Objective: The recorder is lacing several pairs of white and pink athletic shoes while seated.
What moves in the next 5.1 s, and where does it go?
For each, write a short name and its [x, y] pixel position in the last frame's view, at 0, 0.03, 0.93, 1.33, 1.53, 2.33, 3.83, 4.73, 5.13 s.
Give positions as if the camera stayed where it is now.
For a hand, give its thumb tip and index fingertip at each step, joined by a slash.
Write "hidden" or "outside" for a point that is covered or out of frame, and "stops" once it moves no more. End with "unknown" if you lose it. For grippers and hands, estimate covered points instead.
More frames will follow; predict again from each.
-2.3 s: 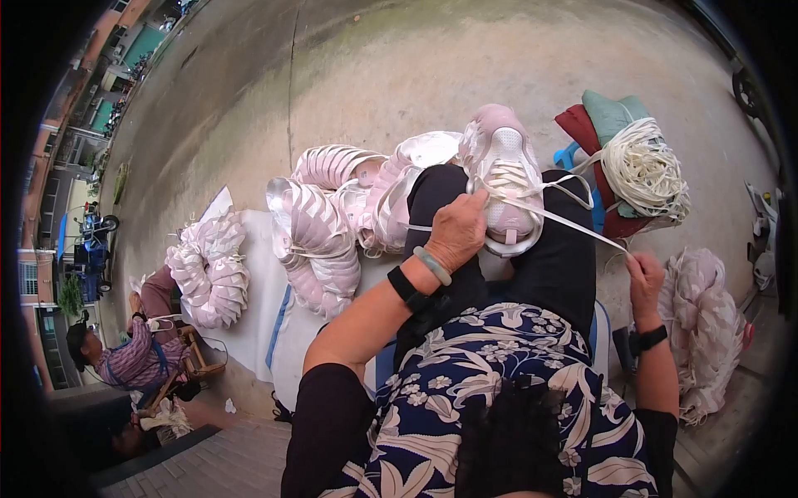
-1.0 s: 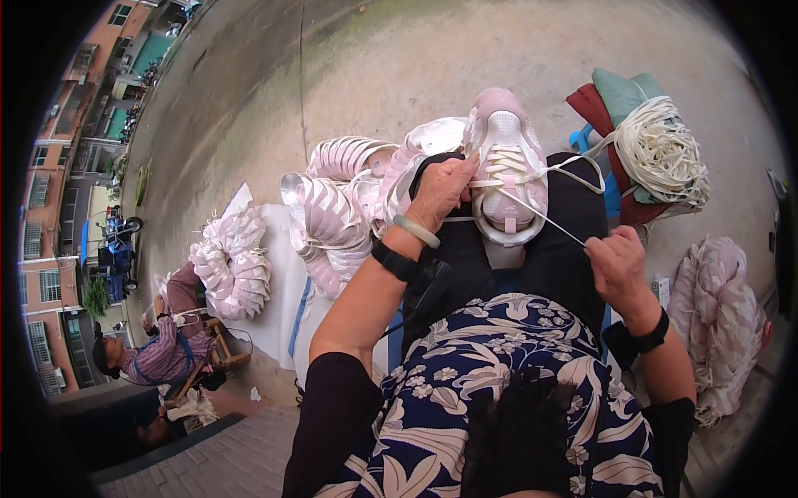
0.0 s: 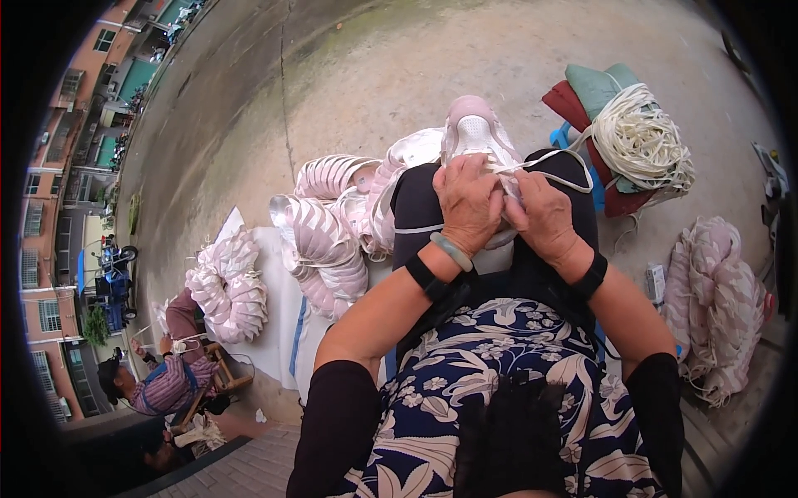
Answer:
pink and white shoe upper: [480, 156] [480, 156] [487, 178] stops
white shoelace: [509, 169] [509, 170] [483, 190] [481, 191] [485, 189] [486, 187] [486, 187] [490, 187] [480, 176]
left hand: [498, 192]/[497, 183] [498, 191]/[497, 182] [410, 241]/[407, 235] [375, 255]/[369, 247] [419, 230]/[413, 213] [439, 237]/[438, 234] [442, 194]/[435, 192] [493, 288]/[495, 283] [510, 322]/[500, 315]
right hand: [510, 201]/[514, 177] [510, 200]/[514, 176] [518, 206]/[513, 185] [518, 207]/[517, 189] [528, 192]/[529, 181] [514, 190]/[516, 186] [520, 191]/[530, 192] [544, 208]/[544, 204] [501, 205]/[498, 198]

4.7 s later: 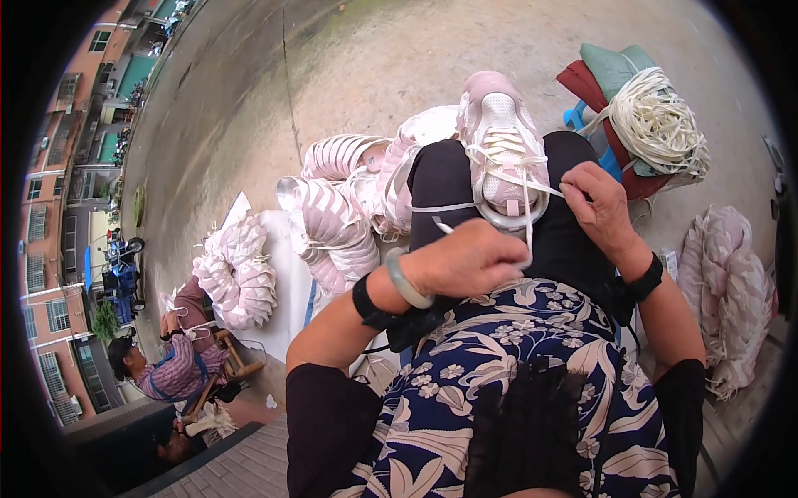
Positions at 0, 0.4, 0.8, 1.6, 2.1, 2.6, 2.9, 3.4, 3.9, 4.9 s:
left hand: [516, 271]/[517, 266] [533, 307]/[522, 299] [440, 254]/[448, 229] [361, 218]/[358, 219] [506, 223]/[504, 227] [518, 203]/[517, 166] [518, 206]/[514, 168] [525, 192]/[523, 183] [522, 185]/[524, 193] [363, 170]/[362, 173]
right hand: [566, 188]/[566, 184] [521, 184]/[518, 177] [522, 171]/[515, 163] [637, 219]/[640, 220] [571, 197]/[572, 219] [544, 164]/[541, 173] [543, 166]/[540, 173] [536, 175]/[537, 176] [540, 165]/[540, 170] [562, 170]/[560, 173]

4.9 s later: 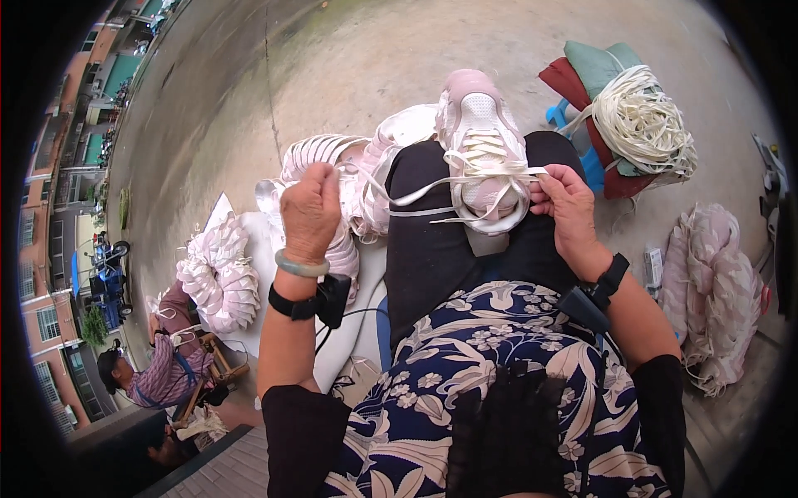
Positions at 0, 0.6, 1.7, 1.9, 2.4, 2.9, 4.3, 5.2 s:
white shoelace: [484, 168] [493, 166] [480, 158] [482, 158] [481, 158] [487, 157] [516, 166] [501, 159]
pink and white shoe upper: hidden [342, 198] [342, 198] [342, 198] [342, 198] [342, 198] [370, 190] [310, 163]
left hand: [336, 176]/[335, 179] [378, 204]/[372, 208] [453, 170]/[456, 177] [453, 168]/[456, 178] [452, 168]/[455, 179] [451, 174]/[455, 183] [368, 215]/[366, 214] [277, 190]/[281, 189]
right hand: [542, 173]/[539, 175] [482, 205]/[476, 205] [472, 187]/[474, 196] [473, 187]/[474, 195] [474, 187]/[473, 195] [476, 185]/[471, 181] [581, 179]/[580, 191] [574, 194]/[575, 197]

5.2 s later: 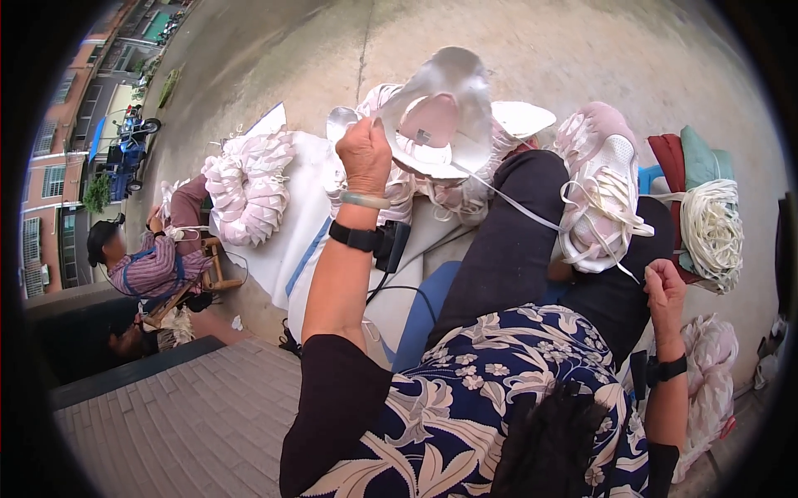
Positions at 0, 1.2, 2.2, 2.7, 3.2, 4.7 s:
pink and white shoe upper: [601, 193] [586, 184] hidden hidden hidden hidden
white shoelace: [606, 205] [587, 184] hidden hidden hidden hidden
pink and white shoe upper: [439, 118] [517, 174] [591, 195] [610, 186] [596, 186] [615, 186]
left hand: [377, 127]/[381, 127] [485, 248]/[480, 219] [575, 272]/[590, 259] [562, 265]/[574, 253] [536, 231]/[539, 203] [620, 118]/[605, 117]
right hand: [648, 268]/[647, 271] [608, 228]/[622, 210] [620, 229]/[616, 215] [607, 240]/[627, 217] [615, 237]/[630, 216] [616, 248]/[631, 225]

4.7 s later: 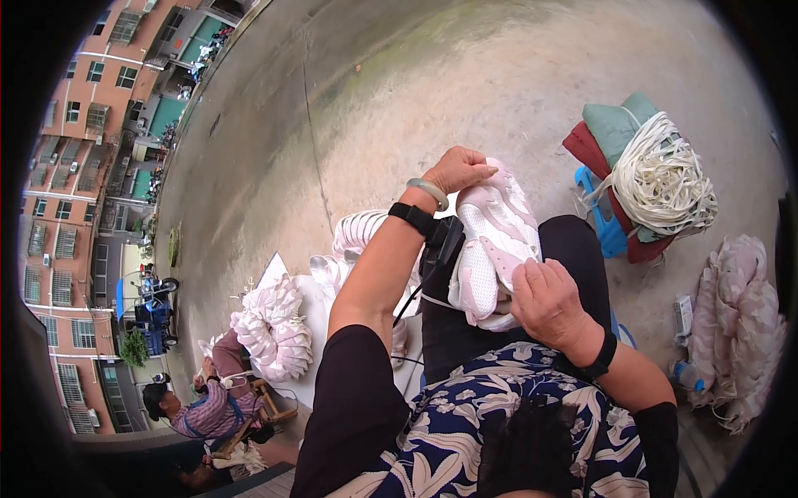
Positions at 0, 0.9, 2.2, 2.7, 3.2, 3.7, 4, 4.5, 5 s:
pink and white shoe upper: [495, 247] [497, 246] [507, 235] [511, 241] [514, 240] [511, 239] [511, 238] [511, 241] [516, 237]
white shoelace: hidden hidden hidden hidden hidden hidden hidden [624, 194] [612, 163]
left hand: [496, 171]/[482, 180] [474, 289]/[461, 260] [494, 248]/[489, 247] [501, 266]/[494, 249] [532, 291]/[531, 250] [532, 290]/[528, 248] [534, 290]/[529, 249] [534, 292]/[529, 251] [532, 281]/[529, 234]
right hand: [520, 294]/[524, 269] [531, 284]/[523, 249] [535, 228]/[536, 228] [534, 258]/[535, 236] [580, 224]/[581, 216] [624, 199]/[625, 196] [623, 200]/[624, 196] [619, 193]/[622, 197] [602, 179]/[602, 176]

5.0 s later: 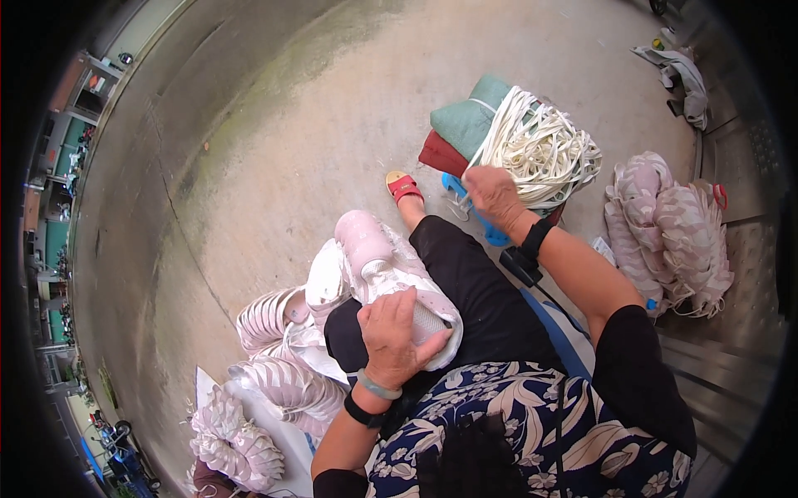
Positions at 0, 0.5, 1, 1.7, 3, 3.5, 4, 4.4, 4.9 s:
pink and white shoe upper: [401, 293] [395, 309] [395, 309] [395, 309] [398, 309] stops
white shoelace: [474, 168] [457, 298] [452, 301] [427, 313] [395, 292] [393, 293] [389, 297] [390, 294] [386, 289]
left hand: [436, 329]/[413, 289] [432, 339]/[428, 322] [381, 360]/[381, 358] [403, 342]/[401, 341] [388, 300]/[380, 301] [389, 299]/[380, 301] [389, 311]/[375, 301] [387, 307]/[375, 299] [386, 298]/[376, 293]
right hand: [469, 189]/[468, 186] [483, 280]/[484, 274] [520, 229]/[520, 224] [460, 287]/[462, 282] [412, 287]/[415, 285] [405, 288]/[409, 286] [404, 288]/[406, 285] [400, 285]/[404, 283] [394, 280]/[397, 278]

